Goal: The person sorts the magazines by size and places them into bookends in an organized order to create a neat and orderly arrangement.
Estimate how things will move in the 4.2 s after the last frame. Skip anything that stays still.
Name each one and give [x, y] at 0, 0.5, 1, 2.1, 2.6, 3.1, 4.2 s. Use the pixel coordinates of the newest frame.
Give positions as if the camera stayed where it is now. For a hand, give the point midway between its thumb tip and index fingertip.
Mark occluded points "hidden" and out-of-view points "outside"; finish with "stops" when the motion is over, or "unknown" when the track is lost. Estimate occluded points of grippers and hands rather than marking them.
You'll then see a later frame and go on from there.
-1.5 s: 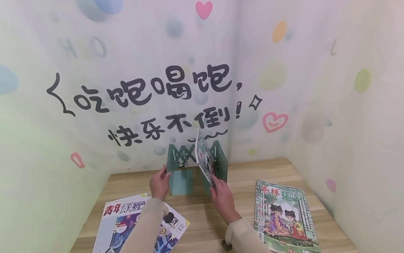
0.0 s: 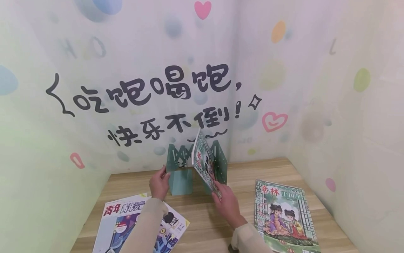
right hand: [213, 186] [220, 188] [225, 189] [236, 191] [241, 193] [245, 195] [250, 199]

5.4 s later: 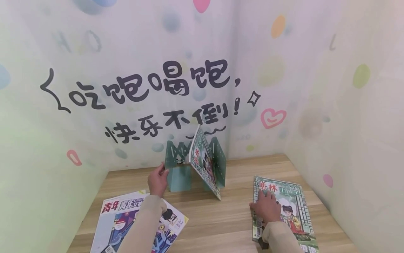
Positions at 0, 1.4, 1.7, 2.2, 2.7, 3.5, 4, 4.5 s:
green illustrated magazine: [283, 214] [288, 212] [287, 208] [285, 206] [283, 204] [280, 200] [277, 198] [272, 195]
right hand: [255, 198] [260, 191] [258, 190] [258, 188] [258, 187] stops

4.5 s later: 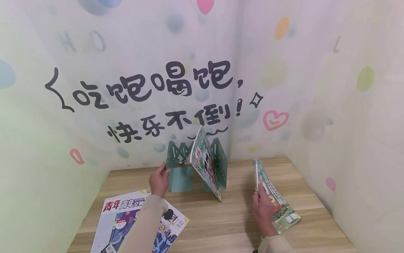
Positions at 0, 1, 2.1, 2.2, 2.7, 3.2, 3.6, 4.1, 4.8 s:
green illustrated magazine: [273, 197] [261, 190] [248, 182] [247, 182] [237, 186] [232, 188] [230, 187] [226, 181] [228, 179]
right hand: [258, 187] [253, 183] [249, 182] [248, 182] [242, 186] [236, 189] [233, 188] [231, 183] [231, 180]

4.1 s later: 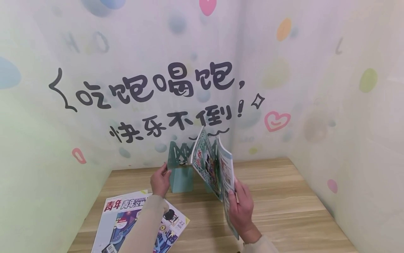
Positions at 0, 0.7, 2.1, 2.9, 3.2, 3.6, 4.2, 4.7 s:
green illustrated magazine: [227, 181] [229, 180] [230, 174] [228, 169] [226, 166] [225, 164] [221, 165] [220, 165]
right hand: [232, 184] [232, 181] [235, 181] [234, 176] [232, 174] [230, 174] [229, 181] [227, 183]

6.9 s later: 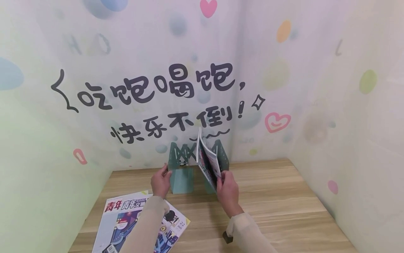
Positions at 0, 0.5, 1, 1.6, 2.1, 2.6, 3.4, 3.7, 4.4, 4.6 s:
right hand: [220, 175] [217, 179] [215, 182] [218, 181] [227, 172] [224, 163] [224, 159] stops

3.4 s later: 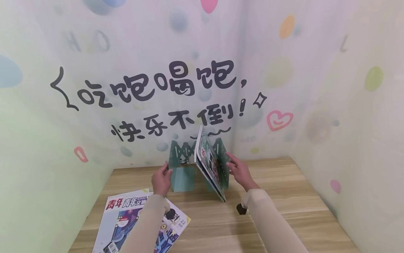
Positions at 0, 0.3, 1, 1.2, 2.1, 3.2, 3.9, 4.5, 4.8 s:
left hand: [169, 165] [170, 165] [173, 166] [174, 168] [167, 185] [157, 207] [154, 209] stops

